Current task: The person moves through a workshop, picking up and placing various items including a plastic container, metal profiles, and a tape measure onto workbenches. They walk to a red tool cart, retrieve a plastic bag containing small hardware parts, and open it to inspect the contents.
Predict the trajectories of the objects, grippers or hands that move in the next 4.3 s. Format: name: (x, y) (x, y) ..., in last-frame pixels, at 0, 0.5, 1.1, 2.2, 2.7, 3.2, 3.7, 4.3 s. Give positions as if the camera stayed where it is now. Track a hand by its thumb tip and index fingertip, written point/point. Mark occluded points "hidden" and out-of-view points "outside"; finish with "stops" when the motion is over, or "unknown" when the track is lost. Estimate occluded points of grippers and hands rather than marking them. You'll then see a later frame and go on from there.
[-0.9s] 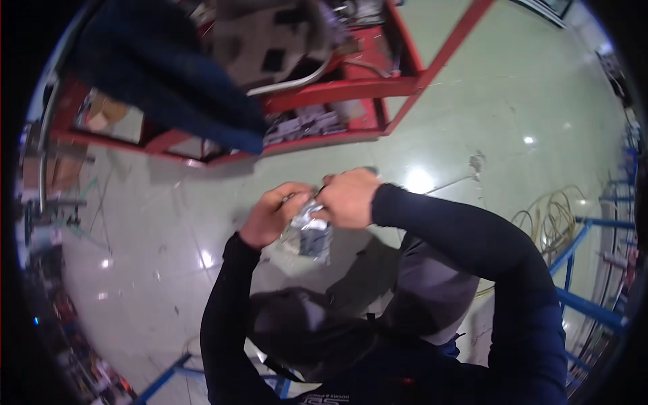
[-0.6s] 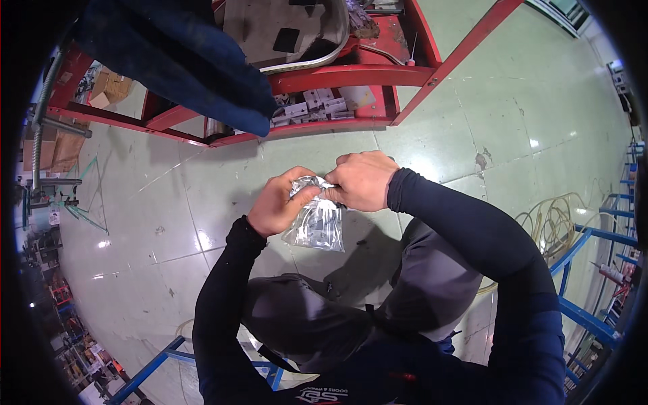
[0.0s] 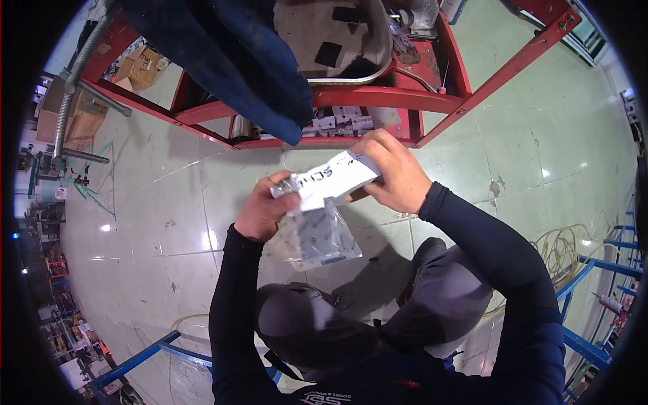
clear plastic bag of hardware parts: (319, 228) (329, 220) (299, 178) (262, 175) (258, 159) (280, 151) (271, 154) (306, 168)
roll of white printed tape: (359, 174) (372, 236) (357, 213) (331, 193) (340, 174) (335, 174) (339, 173) (354, 163)
left hand: (300, 194)/(304, 183) (299, 182)/(302, 170) (255, 164)/(264, 159) (217, 170)/(223, 174) (223, 165)/(218, 167) (280, 156)/(248, 149) (283, 161)/(268, 146) (307, 181)/(294, 153)
right hand: (369, 179)/(358, 148) (359, 214)/(340, 198) (348, 193)/(330, 178) (343, 214)/(344, 182) (355, 203)/(360, 157) (346, 195)/(351, 157) (349, 194)/(360, 159) (353, 172)/(369, 147)

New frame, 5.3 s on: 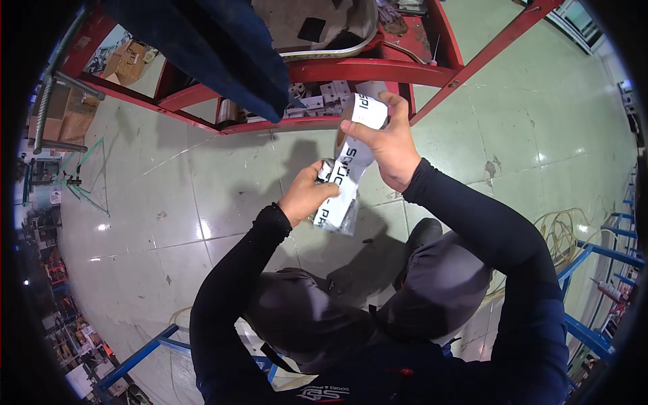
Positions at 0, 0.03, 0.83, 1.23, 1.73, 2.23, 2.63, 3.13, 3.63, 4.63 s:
clear plastic bag of hardware parts: (337, 206) (339, 211) (306, 227) (317, 240) (313, 227) (277, 224) (276, 240) (293, 167) (326, 216) (295, 193)
roll of white printed tape: (364, 119) (367, 120) (353, 201) (358, 195) (353, 196) (354, 212) (354, 224) (356, 175) (362, 197) (436, 12)
left hand: (341, 187)/(341, 172) (345, 186)/(343, 174) (335, 209)/(329, 200) (328, 222)/(331, 210) (324, 179)/(311, 195) (261, 194)/(242, 199) (217, 190)/(221, 193) (265, 147)/(283, 146) (344, 209)/(343, 166) (279, 149)/(285, 159)
right hand: (347, 125)/(373, 104) (347, 127)/(372, 104) (344, 211)/(334, 191) (341, 197)/(350, 182) (338, 170)/(343, 170) (328, 200)/(342, 179) (326, 223)/(314, 212) (333, 169)/(331, 164) (342, 195)/(342, 190) (425, 23)/outside

